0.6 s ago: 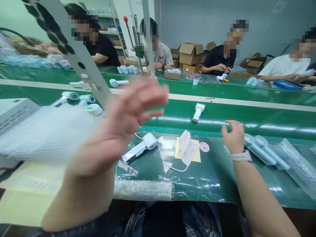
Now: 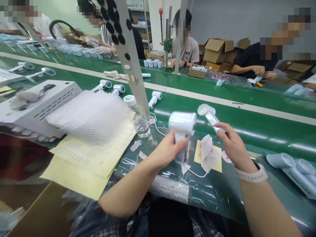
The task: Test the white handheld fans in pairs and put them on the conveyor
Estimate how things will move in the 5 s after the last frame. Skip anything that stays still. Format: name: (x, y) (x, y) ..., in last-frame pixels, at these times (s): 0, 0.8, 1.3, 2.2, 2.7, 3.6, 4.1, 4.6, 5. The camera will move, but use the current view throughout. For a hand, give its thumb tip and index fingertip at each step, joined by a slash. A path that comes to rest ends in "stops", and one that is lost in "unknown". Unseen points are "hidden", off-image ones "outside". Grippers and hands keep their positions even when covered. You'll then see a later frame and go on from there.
white handheld fan: (182, 134) (179, 133) (178, 139) (174, 142) (179, 145) (202, 148) (203, 147) (198, 146) (197, 142)
white handheld fan: (210, 117) (192, 133) (190, 136) (189, 138) (192, 140) (234, 156) (228, 157) stops
white charging cable: (192, 172) (195, 173) (179, 183) (183, 181) (186, 185) (200, 178) stops
left hand: (189, 140)/(187, 137) (169, 129)/(187, 136) (163, 134)/(185, 143) (157, 139)/(182, 148) (162, 146)/(189, 149) (210, 162)/(205, 152) (210, 167)/(204, 150) (208, 163)/(201, 150) (207, 158)/(200, 147)
right hand: (216, 131)/(211, 127) (209, 152)/(211, 155) (186, 171)/(187, 175) (192, 168)/(191, 177) (197, 168)/(194, 177) (223, 169)/(224, 157) (220, 168)/(219, 156) (219, 171)/(218, 158) (222, 168)/(218, 158)

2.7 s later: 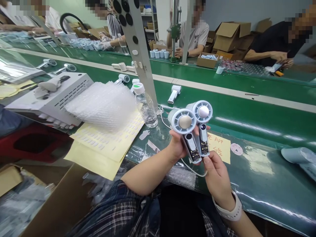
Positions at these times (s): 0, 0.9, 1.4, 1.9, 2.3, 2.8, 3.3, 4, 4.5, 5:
white handheld fan: (187, 134) (210, 137) (211, 136) (206, 135) (205, 131) (205, 134) (201, 130) (207, 135) (210, 142) (211, 151)
white handheld fan: (202, 126) (246, 146) (239, 146) (237, 149) (239, 148) (234, 152) (237, 149) (232, 153) (239, 158) (249, 160)
white charging cable: (194, 171) (209, 165) stops
left hand: (171, 130)/(197, 136) (219, 149)/(214, 141) (219, 154)/(213, 139) (218, 151)/(210, 138) (216, 146)/(208, 136) (216, 145)/(209, 133) (214, 147)/(205, 133) (216, 154)/(208, 138) (211, 139)/(206, 139) (224, 163)/(220, 155)
right hand: (205, 155)/(202, 164) (233, 157)/(234, 146) (230, 157)/(229, 145) (229, 159)/(228, 148) (232, 156)/(228, 148) (230, 157)/(224, 149) (231, 154)/(229, 147) (227, 159)/(227, 149) (251, 160)/(227, 151) (251, 156)/(235, 155)

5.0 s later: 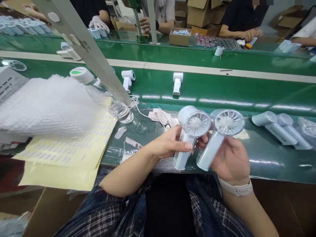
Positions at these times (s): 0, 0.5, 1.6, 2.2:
white handheld fan: (190, 135) (186, 127) (189, 129) (189, 132)
white handheld fan: (221, 136) (225, 136) (213, 133) (218, 135)
left hand: (196, 146)/(196, 137) (188, 129)/(191, 122) (183, 124)/(192, 118) (197, 138)/(195, 126)
right hand: (223, 132)/(209, 135) (234, 132)/(222, 131) (215, 129)/(208, 124) (201, 140)/(208, 123)

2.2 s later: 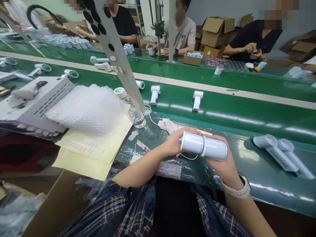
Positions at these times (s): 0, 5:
white handheld fan: (192, 143) (244, 141)
white handheld fan: (216, 149) (259, 143)

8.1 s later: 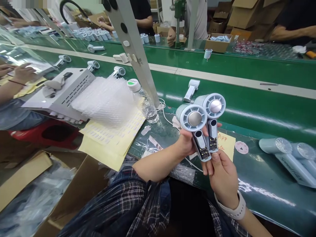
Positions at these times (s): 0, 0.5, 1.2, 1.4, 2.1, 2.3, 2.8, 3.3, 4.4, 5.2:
white handheld fan: (197, 130) (210, 131) (225, 132) (224, 130) (220, 129) (222, 129) (224, 132) (220, 128) (226, 136) (225, 135)
white handheld fan: (213, 120) (237, 148) (258, 145) (255, 142) (251, 148) (254, 145) (254, 148) (248, 145) (251, 151) (255, 152)
white charging cable: (195, 167) (202, 164) (213, 160) stops
right hand: (213, 150)/(209, 163) (230, 149)/(229, 134) (245, 155)/(241, 147) (242, 153)/(239, 143) (242, 154)/(238, 147) (243, 154)/(239, 145) (242, 154)/(239, 147) (238, 151)/(236, 146) (259, 153)/(238, 147) (261, 152)/(239, 149)

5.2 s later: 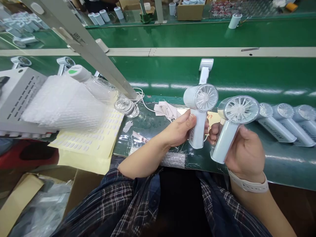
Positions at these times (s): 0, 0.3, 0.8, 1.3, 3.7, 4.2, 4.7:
white handheld fan: (199, 113) (208, 116) (210, 117) (210, 117) (205, 130) (241, 113) (241, 113)
white handheld fan: hidden hidden hidden hidden hidden (265, 118) (258, 112)
left hand: (199, 116)/(205, 119) (206, 127)/(214, 114) (207, 127)/(201, 117) (208, 129)/(208, 115) (208, 162)/(204, 111) unknown
right hand: (241, 122)/(221, 124) (250, 124)/(232, 118) (240, 119)/(233, 113) (241, 125)/(232, 118) (202, 156)/(232, 108) (237, 121)/(252, 111) (229, 83)/(231, 86)

